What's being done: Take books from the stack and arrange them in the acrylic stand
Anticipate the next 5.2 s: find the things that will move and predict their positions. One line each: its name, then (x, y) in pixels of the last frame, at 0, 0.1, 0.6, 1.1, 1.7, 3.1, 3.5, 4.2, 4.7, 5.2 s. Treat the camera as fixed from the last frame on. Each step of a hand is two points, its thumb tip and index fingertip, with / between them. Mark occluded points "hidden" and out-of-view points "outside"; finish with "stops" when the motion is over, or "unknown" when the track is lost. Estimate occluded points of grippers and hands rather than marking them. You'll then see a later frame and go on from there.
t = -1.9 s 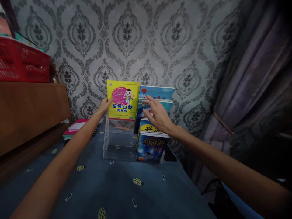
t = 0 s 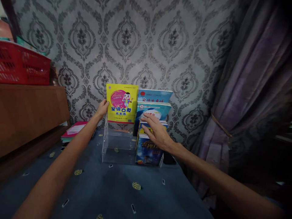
pink book: (74, 130) (74, 130) (74, 130) (74, 130) (74, 130) (79, 131) (80, 130) (78, 137) (78, 133) (77, 145)
left hand: (110, 101)/(110, 102) (110, 101)/(110, 102) (110, 102)/(110, 102) (110, 102)/(110, 103) (101, 120)/(102, 121) (81, 139)/(81, 136) (80, 133)/(79, 134) (77, 144)/(83, 135) (75, 139)/(82, 133) (77, 152)/(82, 146)
right hand: (143, 126)/(139, 121) (142, 127)/(138, 122) (139, 132)/(135, 127) (136, 134)/(132, 130) (128, 165)/(122, 160) (122, 188)/(116, 187) stops

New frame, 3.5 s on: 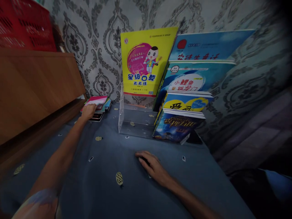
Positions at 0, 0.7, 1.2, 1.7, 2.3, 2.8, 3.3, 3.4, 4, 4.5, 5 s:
pink book: (95, 103) (94, 110) (95, 106) (95, 117) (101, 135) (100, 139) (106, 147) (107, 149) (134, 158) (141, 158) (153, 166)
left hand: (97, 107)/(96, 107) (95, 116)/(99, 109) (93, 112)/(99, 106) (96, 123)/(99, 118) (103, 124)/(101, 123) (99, 125)/(99, 123) (103, 133)/(99, 131) (104, 135)/(99, 133) (115, 144)/(109, 148) (122, 145)/(120, 146) (131, 149)/(133, 147)
right hand: (140, 158)/(134, 156) (139, 159)/(134, 157) (140, 159)/(134, 156) (139, 159)/(134, 156) (139, 160)/(133, 157) (138, 161)/(133, 157) (139, 161)/(133, 157) (140, 161)/(134, 157) (152, 151)/(148, 146) (158, 153)/(154, 147) (174, 166)/(168, 158)

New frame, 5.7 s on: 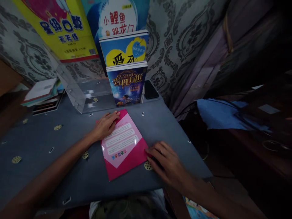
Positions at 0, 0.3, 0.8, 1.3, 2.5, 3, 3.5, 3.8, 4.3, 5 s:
pink book: (122, 144) (122, 143) (123, 142) (123, 142) (120, 142) (122, 136) (122, 138) (122, 138) (120, 140) (121, 137)
left hand: (115, 122)/(120, 120) (116, 125)/(121, 122) (108, 127)/(108, 126) (108, 126)/(107, 128) (107, 123)/(111, 119) (107, 119)/(110, 115) (114, 119)/(118, 115) (125, 115)/(133, 111) (128, 114)/(133, 111) (131, 127)/(139, 127)
right hand: (149, 155)/(144, 153) (144, 148)/(143, 151) (113, 127)/(103, 122) (121, 123)/(116, 114) (132, 115)/(130, 111) (134, 113)/(130, 112) (137, 111)/(131, 106) (138, 111)/(132, 104) (137, 112)/(131, 103) (135, 113)/(130, 105)

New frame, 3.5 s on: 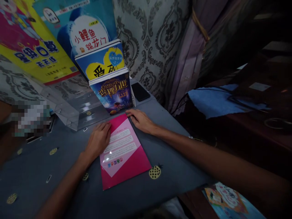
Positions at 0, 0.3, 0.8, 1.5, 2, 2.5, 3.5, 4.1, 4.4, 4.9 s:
pink book: (121, 149) (121, 149) (120, 151) (120, 148) (119, 146) (118, 145) (118, 143) (119, 143) (120, 144) (114, 145)
left hand: (109, 130)/(113, 125) (120, 123)/(128, 118) (123, 122)/(128, 118) (128, 135)/(136, 133) (129, 150)/(141, 151) (139, 167)/(148, 166) (139, 168)/(149, 163) (123, 181)/(133, 171) (106, 190)/(112, 178) (101, 193)/(105, 184)
right hand: (131, 117)/(124, 113) (132, 117)/(124, 111) (131, 118)/(124, 110) (130, 119)/(123, 113) (125, 125)/(122, 116) (125, 125)/(123, 117) (125, 126)/(123, 120) (125, 126)/(122, 121) (125, 126)/(121, 123) (108, 187)/(95, 181)

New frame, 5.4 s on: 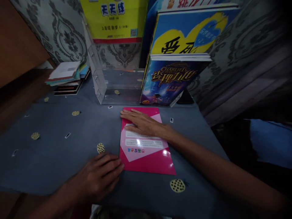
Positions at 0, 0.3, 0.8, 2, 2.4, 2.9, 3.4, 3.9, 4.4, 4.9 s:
pink book: (144, 139) (144, 138) (143, 137) (142, 137) (135, 138) (134, 137) (126, 135) (134, 132) stops
left hand: (115, 173)/(125, 168) (115, 173)/(126, 166) (109, 167)/(121, 161) (110, 168)/(123, 164) (102, 150)/(110, 144) (121, 163)/(132, 148) (99, 145)/(110, 131) (151, 150)/(149, 136) (155, 146)/(153, 139) (155, 144)/(152, 140)
right hand: (124, 128)/(119, 117) (124, 122)/(118, 114) (127, 157)/(114, 148) (143, 181)/(137, 158) (119, 194)/(116, 167) (153, 127)/(149, 121) (155, 130)/(151, 130) (159, 125)/(154, 129) (168, 131)/(162, 136) (169, 129)/(162, 132)

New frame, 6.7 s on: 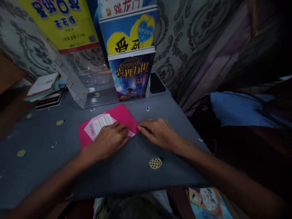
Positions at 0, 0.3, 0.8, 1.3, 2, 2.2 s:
pink book: (108, 127) (108, 133) (109, 133) (108, 126) (110, 127) (111, 127)
left hand: (128, 135)/(127, 133) (103, 125)/(107, 118) (97, 131)/(97, 127) (108, 141)/(109, 135) (117, 151)/(121, 145) (117, 151)/(122, 145)
right hand: (139, 127)/(138, 131) (136, 137)/(135, 134) (125, 121)/(124, 113) (120, 114)/(119, 105) (127, 136)/(116, 129) (132, 145)/(119, 142)

